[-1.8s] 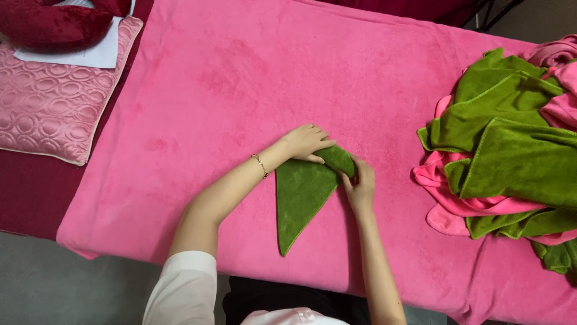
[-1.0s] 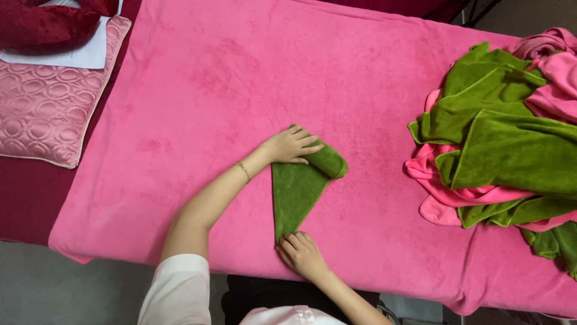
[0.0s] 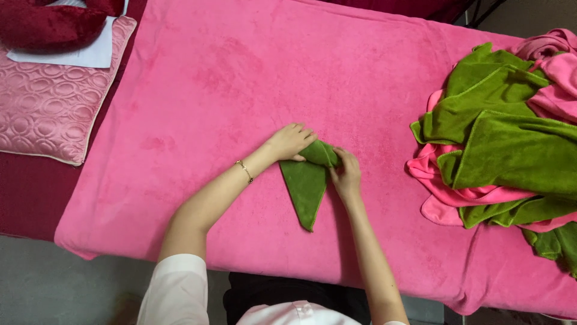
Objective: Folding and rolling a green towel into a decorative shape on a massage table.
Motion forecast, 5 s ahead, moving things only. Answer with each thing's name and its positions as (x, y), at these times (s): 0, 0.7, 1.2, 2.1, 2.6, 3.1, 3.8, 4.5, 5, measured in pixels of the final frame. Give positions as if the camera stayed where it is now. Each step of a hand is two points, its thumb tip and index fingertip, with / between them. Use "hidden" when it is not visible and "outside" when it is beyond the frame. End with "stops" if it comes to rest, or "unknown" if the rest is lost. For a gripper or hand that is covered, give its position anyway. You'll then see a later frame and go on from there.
green towel: (309, 170) (308, 168) (303, 177) (310, 165) (310, 166) (311, 182) (314, 212) stops
left hand: (303, 161)/(315, 135) (304, 168)/(317, 155) (303, 194)/(307, 179) (307, 166)/(318, 148) (315, 177)/(317, 160) (312, 193)/(330, 170) (336, 203)/(342, 195) (341, 206)/(340, 196) (340, 196)/(338, 199)
right hand: (330, 167)/(334, 148) (305, 225)/(302, 220) (304, 229)/(303, 226) (329, 174)/(333, 157) (315, 215)/(310, 200) (334, 208)/(330, 203) (345, 211)/(344, 207) stops

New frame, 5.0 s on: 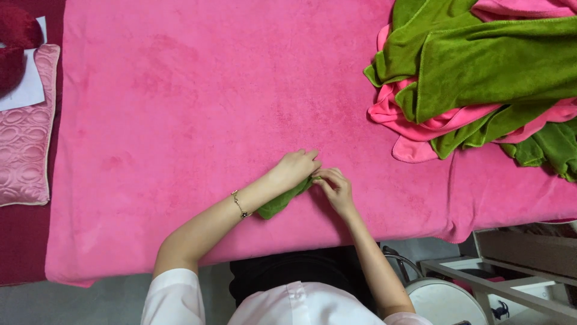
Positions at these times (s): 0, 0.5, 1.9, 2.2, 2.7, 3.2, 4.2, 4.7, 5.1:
green towel: (286, 193) (287, 195) (285, 196) (283, 197) (280, 195) (283, 191) (287, 183) (303, 168) (296, 172)
left hand: (313, 167)/(311, 171) (314, 173)/(310, 175) (308, 171)/(311, 171) (311, 172)/(311, 173) (307, 175)/(308, 169) (303, 169)/(290, 160) (288, 204)/(272, 172) (291, 172)/(281, 152) (286, 167)/(281, 160)
right hand: (313, 179)/(313, 175) (318, 174)/(316, 173) (307, 180)/(314, 170) (306, 181)/(312, 172) (306, 184)/(311, 175) (306, 173)/(302, 175) (298, 172)/(302, 159) (329, 157)/(331, 150) (315, 157)/(309, 155)

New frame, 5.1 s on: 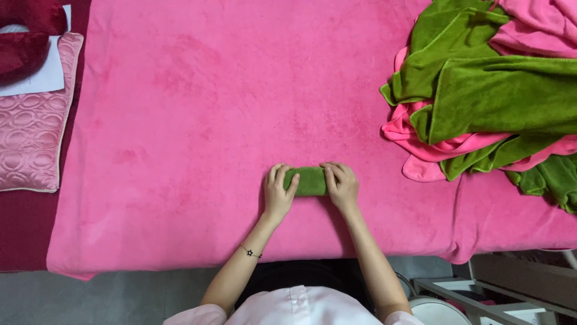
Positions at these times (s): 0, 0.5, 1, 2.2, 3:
green towel: (307, 181) (307, 166) (310, 162) (303, 180) (114, 160)
left hand: (298, 175)/(293, 167) (308, 166)/(308, 153) (296, 157)/(285, 147) (307, 194)/(290, 194) (104, 152)/(91, 179)
right hand: (327, 168)/(321, 165) (325, 154)/(318, 150) (339, 146)/(338, 135) (332, 184)/(330, 175) (332, 199)/(336, 187)

